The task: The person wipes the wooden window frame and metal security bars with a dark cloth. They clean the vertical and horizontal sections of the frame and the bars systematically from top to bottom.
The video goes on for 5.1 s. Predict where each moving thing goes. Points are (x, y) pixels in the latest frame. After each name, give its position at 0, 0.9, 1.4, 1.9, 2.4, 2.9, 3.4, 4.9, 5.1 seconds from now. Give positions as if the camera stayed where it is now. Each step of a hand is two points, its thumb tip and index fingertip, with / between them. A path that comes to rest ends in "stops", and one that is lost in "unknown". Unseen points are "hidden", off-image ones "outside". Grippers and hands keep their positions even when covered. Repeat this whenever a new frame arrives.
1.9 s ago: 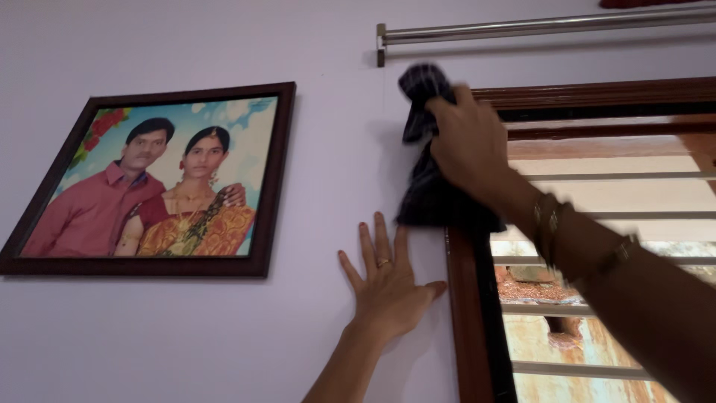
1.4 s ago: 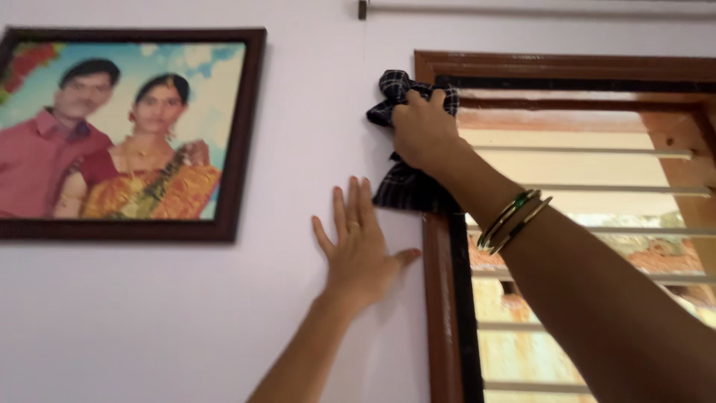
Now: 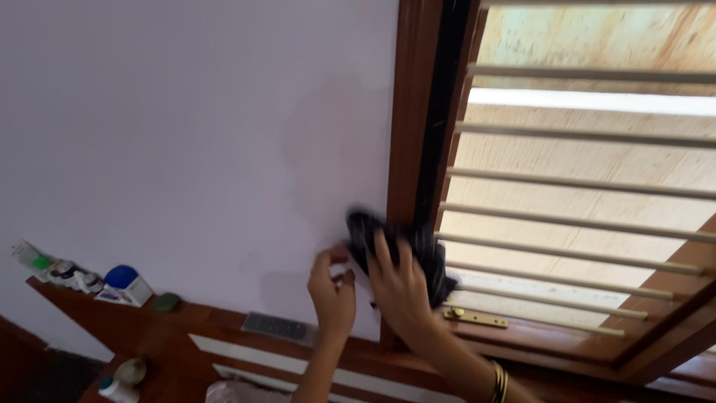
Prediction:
dark checked cloth: (401, 260) (339, 364) (416, 386) outside (568, 399) outside outside (619, 362) outside
left hand: (348, 270)/(349, 250) (306, 340)/(313, 335) (355, 367)/(356, 361) (397, 373)/(400, 364) (454, 369)/(458, 335) (575, 311)/(589, 302) (684, 268)/(693, 261) (688, 251)/outside outside
right hand: (382, 269)/(377, 253) (338, 376)/(328, 353) (419, 392)/(410, 369) outside outside/(549, 375) outside/(602, 386) outside (656, 379)/(632, 348) outside

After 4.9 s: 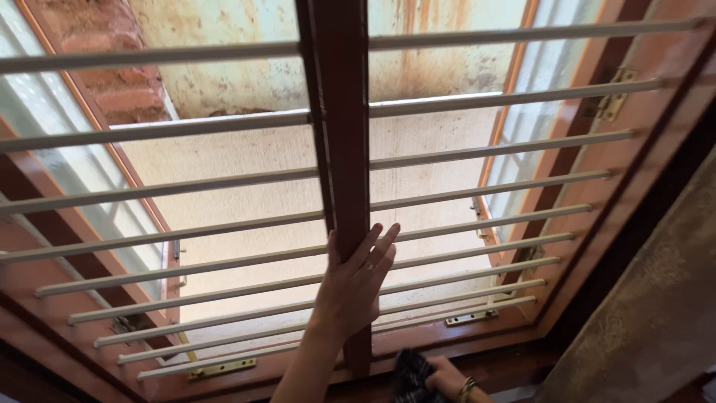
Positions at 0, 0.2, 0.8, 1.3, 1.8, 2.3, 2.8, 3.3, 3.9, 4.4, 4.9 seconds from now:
dark checked cloth: (414, 377) (437, 332) (659, 28) outside outside outside outside outside outside outside outside
left hand: (371, 279)/(391, 251) (402, 309)/(416, 274) outside outside outside outside outside outside outside outside outside
right hand: (438, 383)/(422, 360) (447, 318)/(443, 292) outside outside outside outside outside outside outside outside outside

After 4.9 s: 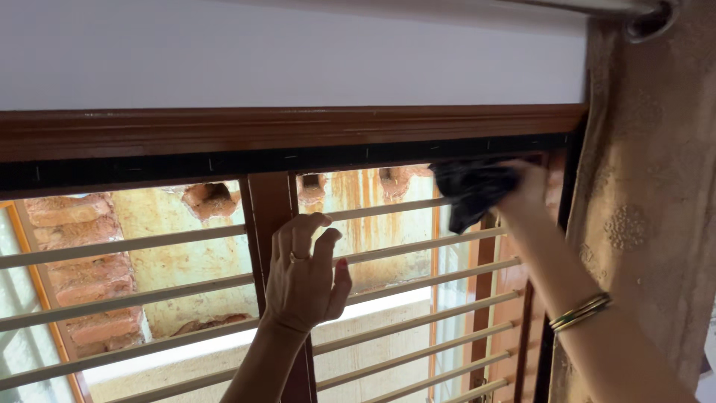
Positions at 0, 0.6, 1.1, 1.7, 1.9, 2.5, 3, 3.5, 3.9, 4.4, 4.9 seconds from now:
dark checked cloth: (474, 190) (377, 224) (375, 237) (494, 204) (471, 222) (301, 262) (299, 277) (304, 287) (316, 311) (322, 333) (315, 346)
left hand: (337, 257)/(334, 233) (333, 261)/(317, 234) (330, 263)/(319, 237) (326, 257)/(319, 239) (326, 259)/(319, 240) (289, 267)/(268, 237) (289, 274)/(265, 243) (296, 282)/(274, 244) (310, 331)/(295, 289) (311, 338)/(297, 295) (304, 344)/(298, 297)
right hand: (507, 162)/(502, 156) (384, 261)/(368, 231) (311, 246)/(315, 237) (507, 211)/(497, 187) (436, 238)/(440, 200) (293, 234)/(286, 217) (289, 258)/(284, 207) (293, 274)/(291, 228) (321, 274)/(299, 261) (301, 302)/(309, 263) (312, 355)/(312, 306)

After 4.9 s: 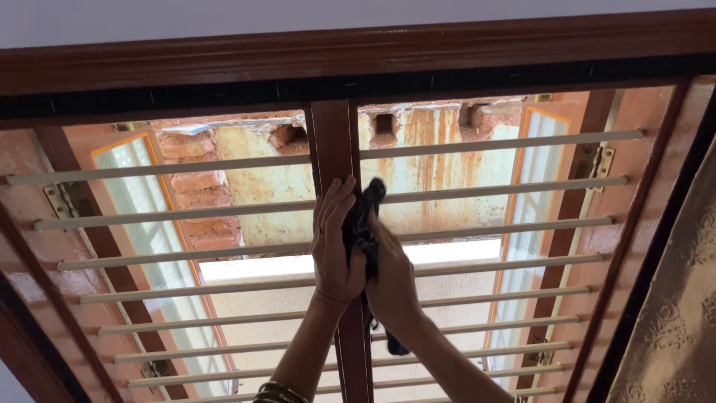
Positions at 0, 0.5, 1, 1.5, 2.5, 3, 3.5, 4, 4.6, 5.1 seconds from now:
dark checked cloth: (367, 246) (391, 278) (390, 287) (416, 368) outside (406, 357) (370, 306) (367, 301) (367, 323) (363, 328)
left hand: (354, 238)/(350, 195) (357, 230)/(351, 191) (357, 232)/(352, 193) (357, 236)/(353, 199) (353, 374)/(335, 359) (391, 313)/(400, 321) (345, 273)/(333, 236) (338, 281)/(325, 246) (335, 280)/(324, 247) (336, 306)/(324, 273)
right hand: (364, 254)/(366, 209) (369, 213)/(359, 220) (368, 218)/(355, 219) (400, 327)/(388, 291) (389, 391)/(402, 386) outside/(402, 351) (366, 299)/(373, 252) (371, 291)/(369, 257) (368, 278)/(354, 268) (366, 333)/(363, 300)

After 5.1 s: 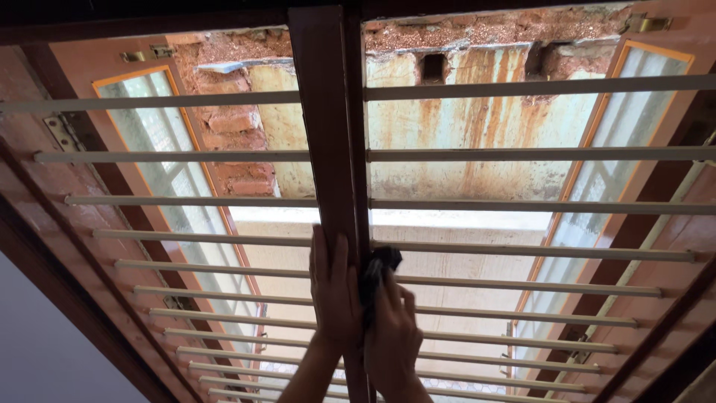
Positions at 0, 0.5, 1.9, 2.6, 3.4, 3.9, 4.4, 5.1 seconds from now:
dark checked cloth: (378, 291) (378, 336) (393, 352) (386, 385) (380, 361) (378, 381) (386, 379) (383, 387)
left hand: (350, 265)/(340, 231) (357, 277)/(350, 246) (356, 285)/(355, 255) (359, 282)/(354, 249) (368, 306)/(360, 276) (368, 312)/(360, 283) (371, 314)/(362, 284) (374, 315)/(367, 285)
right hand: (381, 297)/(380, 262) (382, 309)/(389, 263) (392, 311)/(382, 307) (388, 384)/(389, 335) (386, 335)/(385, 319) (382, 384)/(376, 363) (388, 359)/(382, 338) (369, 391)/(377, 364)

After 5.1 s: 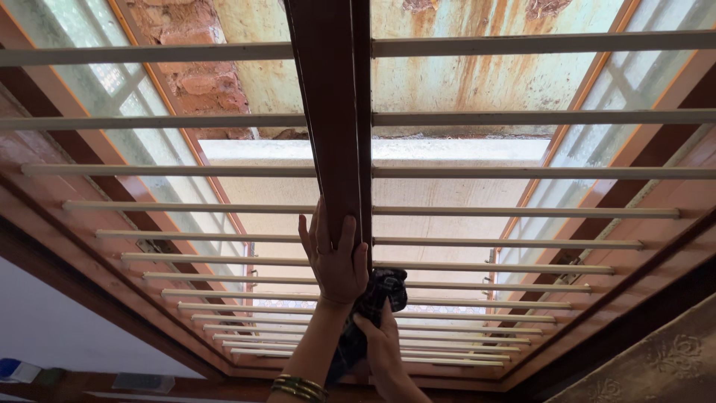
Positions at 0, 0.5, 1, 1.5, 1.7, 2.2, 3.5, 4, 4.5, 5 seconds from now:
dark checked cloth: (371, 311) (372, 330) (380, 345) (374, 306) (379, 322) (373, 332) (374, 336) (380, 330) stops
left hand: (361, 243)/(352, 211) (361, 247)/(353, 216) (364, 250)/(353, 221) (369, 260)/(355, 244) (368, 263)/(355, 246) (366, 267)/(354, 252) (370, 283)/(356, 266) stops
right hand: (358, 316)/(364, 290) (374, 315)/(370, 298) (383, 323)/(377, 315) (364, 319)/(361, 306) (386, 298)/(378, 294) (381, 302)/(372, 298) (361, 337)/(367, 317) (381, 310)/(394, 307) (396, 310)/(393, 299) (376, 331)/(374, 317)

